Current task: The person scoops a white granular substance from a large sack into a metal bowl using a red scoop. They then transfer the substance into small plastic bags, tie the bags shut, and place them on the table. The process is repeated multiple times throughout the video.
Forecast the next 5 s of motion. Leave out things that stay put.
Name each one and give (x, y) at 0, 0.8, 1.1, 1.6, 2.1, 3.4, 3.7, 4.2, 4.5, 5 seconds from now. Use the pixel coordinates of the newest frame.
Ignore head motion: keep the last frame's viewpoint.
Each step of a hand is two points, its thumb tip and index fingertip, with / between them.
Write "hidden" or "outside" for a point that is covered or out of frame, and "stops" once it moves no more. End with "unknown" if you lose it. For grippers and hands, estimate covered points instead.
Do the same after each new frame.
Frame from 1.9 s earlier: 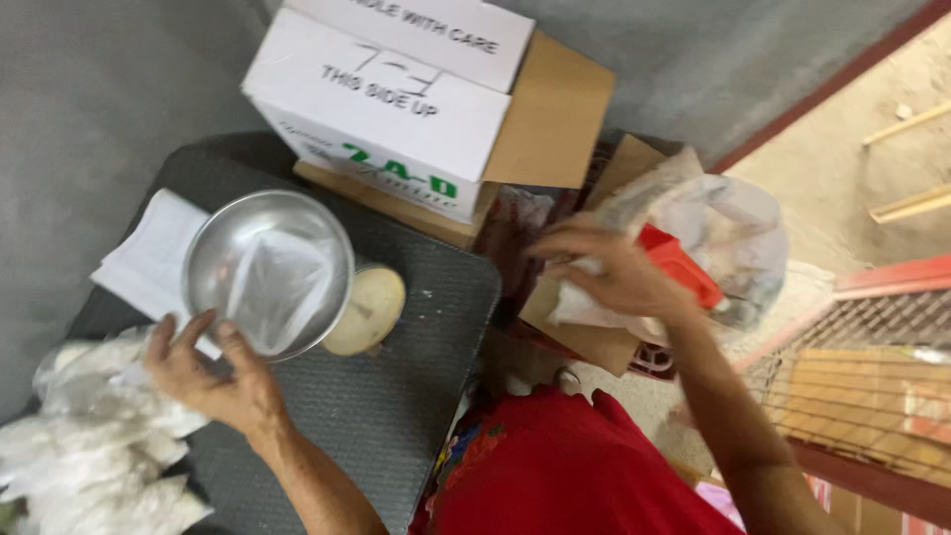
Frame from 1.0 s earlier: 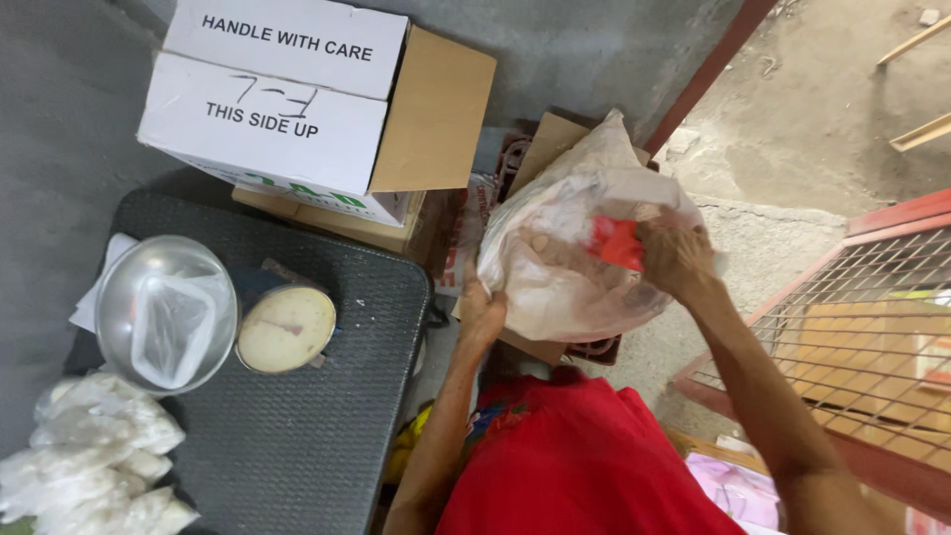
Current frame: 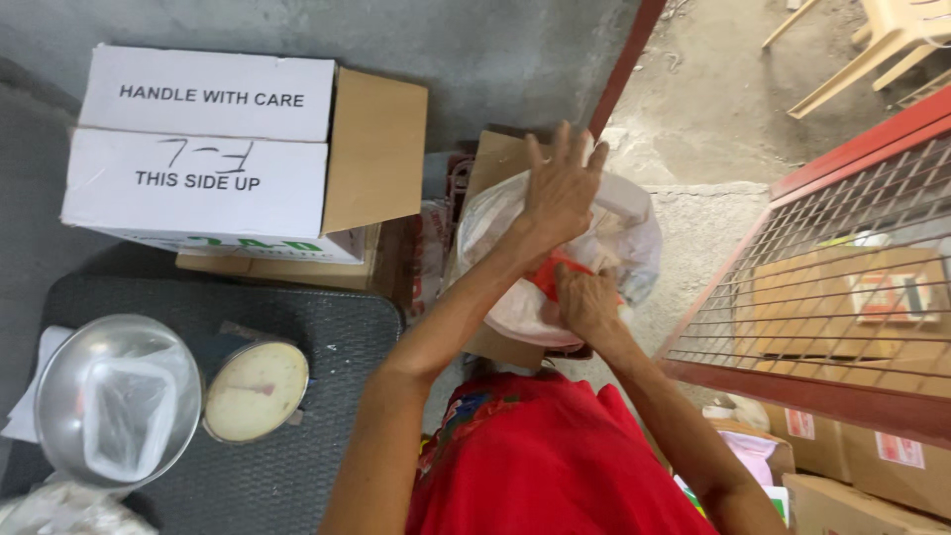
red plastic scoop: (554, 273) (545, 297) (541, 287) (558, 287) (565, 265) (537, 295) (559, 309) (556, 329) (563, 331) (584, 342)
large white sack: (562, 253) (528, 284) (517, 289) (556, 270) (574, 267) (562, 255) (576, 258) (564, 242) (552, 248) (555, 252)
left hand: (583, 202)/(602, 139) (538, 211)/(561, 194) (514, 239)/(530, 214) (476, 293)/(433, 251) (474, 332)/(456, 295) (433, 322)/(434, 321) (443, 308)/(436, 301) (543, 312)/(558, 285) (501, 312)/(504, 306) (509, 279)/(510, 259)
right hand: (565, 289)/(564, 280) (539, 299)/(553, 275) (548, 295)/(555, 282) (606, 267)/(598, 253) (602, 259)/(586, 250) (567, 294)/(570, 281) (599, 296)/(605, 283) (583, 305)/(594, 298) (592, 310)/(606, 296) (614, 307)/(625, 290)

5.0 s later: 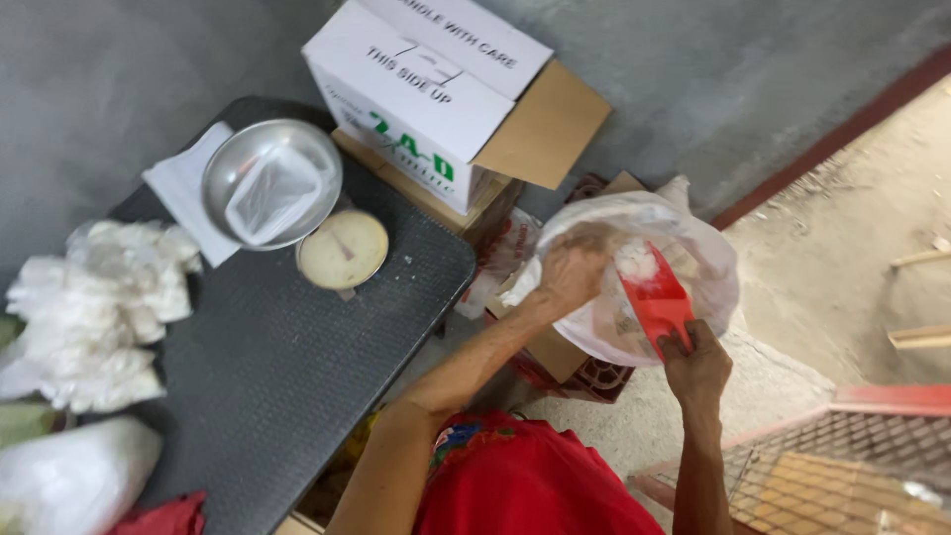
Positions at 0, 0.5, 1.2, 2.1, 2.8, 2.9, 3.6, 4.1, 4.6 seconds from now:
red plastic scoop: (655, 297) (685, 313) (540, 247) (293, 168) (244, 170) (244, 173) (275, 174) (276, 169) (301, 172)
large white sack: (632, 275) (648, 288) (607, 295) stops
left hand: (590, 264)/(600, 249) (611, 300)/(616, 272) (256, 225)/(242, 202) (262, 185)/(262, 184) (244, 177)/(245, 173) (243, 177)/(245, 173) (239, 178)/(242, 173) (245, 178)/(244, 169) (253, 181)/(236, 161)
right hand: (664, 337)/(680, 329) (707, 362)/(721, 358) (575, 285)/(585, 269) (318, 162)/(300, 159) (269, 163)/(255, 168) (270, 168)/(253, 170) (310, 161)/(289, 166) (307, 179)/(293, 179) (345, 183)/(329, 174)

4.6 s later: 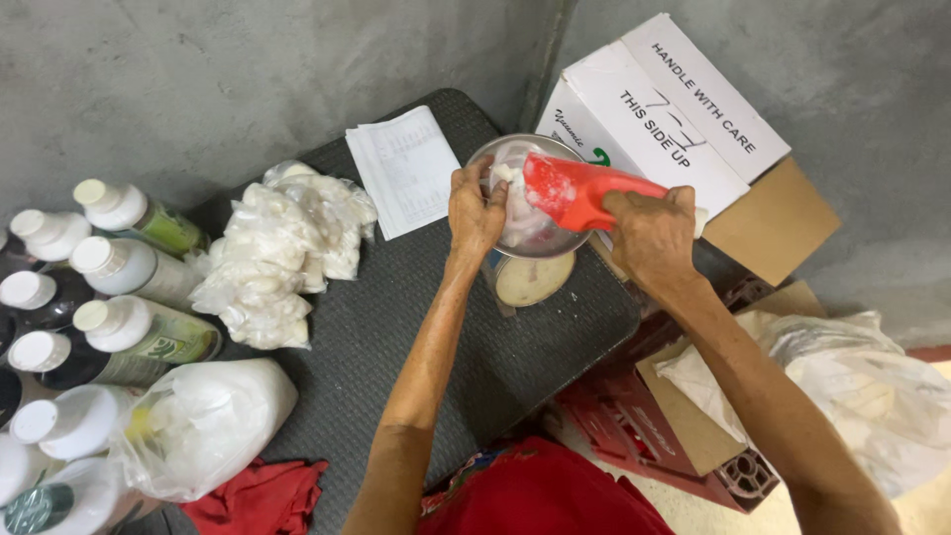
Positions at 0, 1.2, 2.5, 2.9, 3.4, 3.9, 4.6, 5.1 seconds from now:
red plastic scoop: (576, 193) (879, 448) (765, 417) (784, 424) (823, 440) (840, 444) (869, 467) (861, 441)
large white sack: (825, 394) (862, 397) (797, 415) (798, 411) (867, 422) (889, 430) (888, 443) (877, 435)
small clear plastic bag: (519, 201) (549, 187) stops
left hand: (504, 182)/(491, 157) (796, 407)/(740, 348) (674, 363)/(670, 353) (665, 355)/(662, 343) (767, 365)/(774, 344) (860, 448)/(908, 426) (819, 416)/(891, 399) (793, 396)/(833, 372)
right hand: (619, 219)/(611, 206) (909, 497)/(919, 484) (777, 437)/(776, 419) (794, 446)/(800, 435) (842, 483)/(858, 475) (845, 479)/(864, 477) (883, 507)/(903, 507) (869, 486)/(883, 486)

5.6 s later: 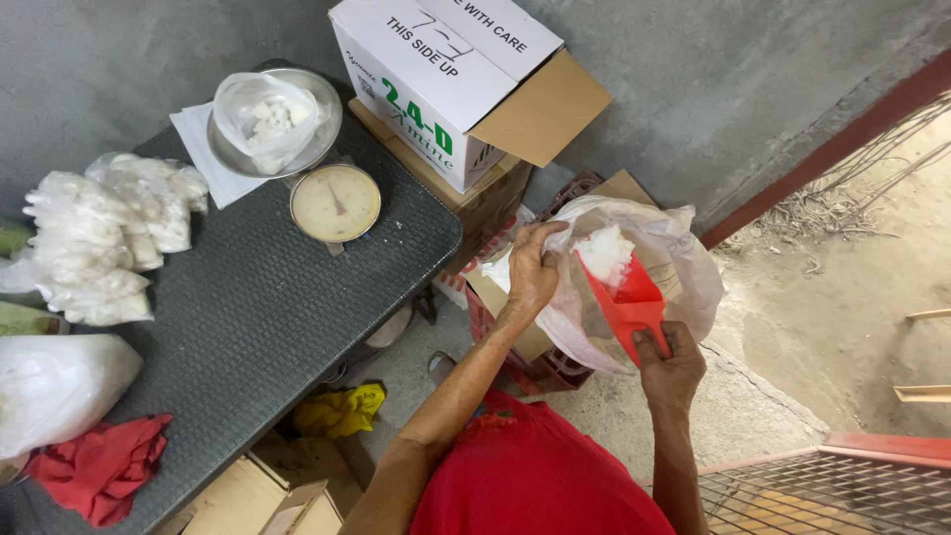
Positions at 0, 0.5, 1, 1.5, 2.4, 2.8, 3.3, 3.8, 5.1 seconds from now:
red plastic scoop: (626, 294) (640, 297) (653, 291) (626, 247) (336, 131) (295, 128) (262, 93) (261, 114) (484, 137)
large white sack: (621, 279) (625, 284) (611, 273) (593, 277) (549, 271) stops
small clear plastic bag: (266, 117) (266, 117) (266, 117) (266, 117) (263, 128) (271, 139) (265, 137) (260, 139) (216, 125)
left hand: (548, 258)/(563, 226) (578, 263)/(596, 233) (540, 243)/(553, 213) (508, 242)/(512, 217) (226, 128)/(197, 111) (230, 112)/(237, 108) (231, 106)/(239, 97) (226, 106)/(234, 95) (370, 182)/(360, 170)
right hand: (640, 337)/(650, 334) (649, 333)/(662, 329) (665, 332)/(681, 326) (650, 288)/(664, 283) (358, 146)/(366, 131) (314, 132)/(308, 110) (271, 88)/(265, 95) (284, 109)/(262, 107) (528, 178)/(541, 162)

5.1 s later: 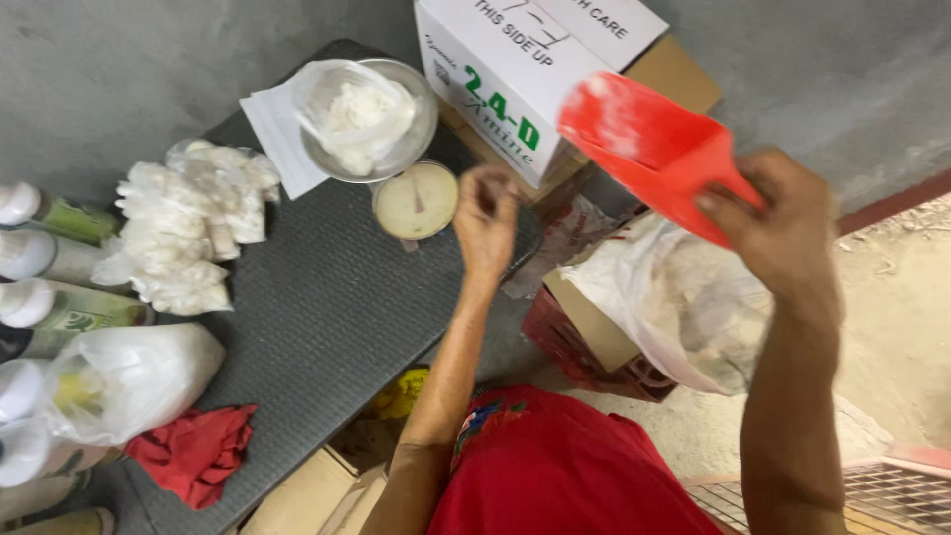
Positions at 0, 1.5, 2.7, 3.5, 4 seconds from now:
red plastic scoop: (657, 152) (704, 314) stops
large white sack: (684, 302) (744, 298) (660, 285) stops
small clear plastic bag: (352, 113) (352, 113) (373, 98) (273, 56) (275, 286)
left hand: (513, 189)/(504, 175) (681, 309)/(684, 274) (377, 127)/(334, 116) (262, 71)/(270, 54) (266, 263)/(278, 255)
right hand: (713, 204)/(731, 188) (745, 274)/(741, 265) (423, 104)/(428, 64) (342, 8)/(343, 19) (342, 242)/(337, 249)

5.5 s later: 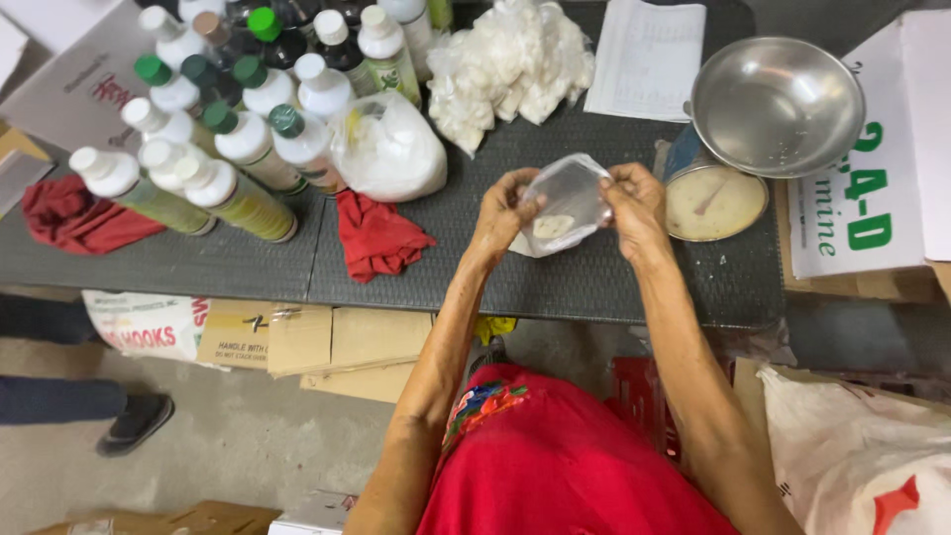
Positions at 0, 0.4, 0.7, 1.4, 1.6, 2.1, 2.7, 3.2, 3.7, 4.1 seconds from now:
small clear plastic bag: (560, 207) (537, 189) (532, 185) (549, 197) (550, 189) (519, 194) (569, 168) (568, 180) (599, 177) (554, 214)
left hand: (543, 197)/(540, 177) (541, 163)/(544, 158) (545, 154)/(551, 149) (524, 240)/(510, 186) (554, 242)/(541, 199) (560, 236)/(549, 197) (564, 231)/(557, 192) (557, 213)/(557, 200) (563, 222)/(558, 197) (546, 236)/(549, 221)
right hand: (599, 176)/(602, 175) (577, 179)/(586, 153) (551, 249)/(577, 182) (542, 209)/(555, 193) (539, 214)/(553, 193) (521, 214)/(530, 201) (557, 176)/(559, 170) (596, 147)/(594, 146) (517, 210)/(502, 167) (582, 210)/(580, 221)

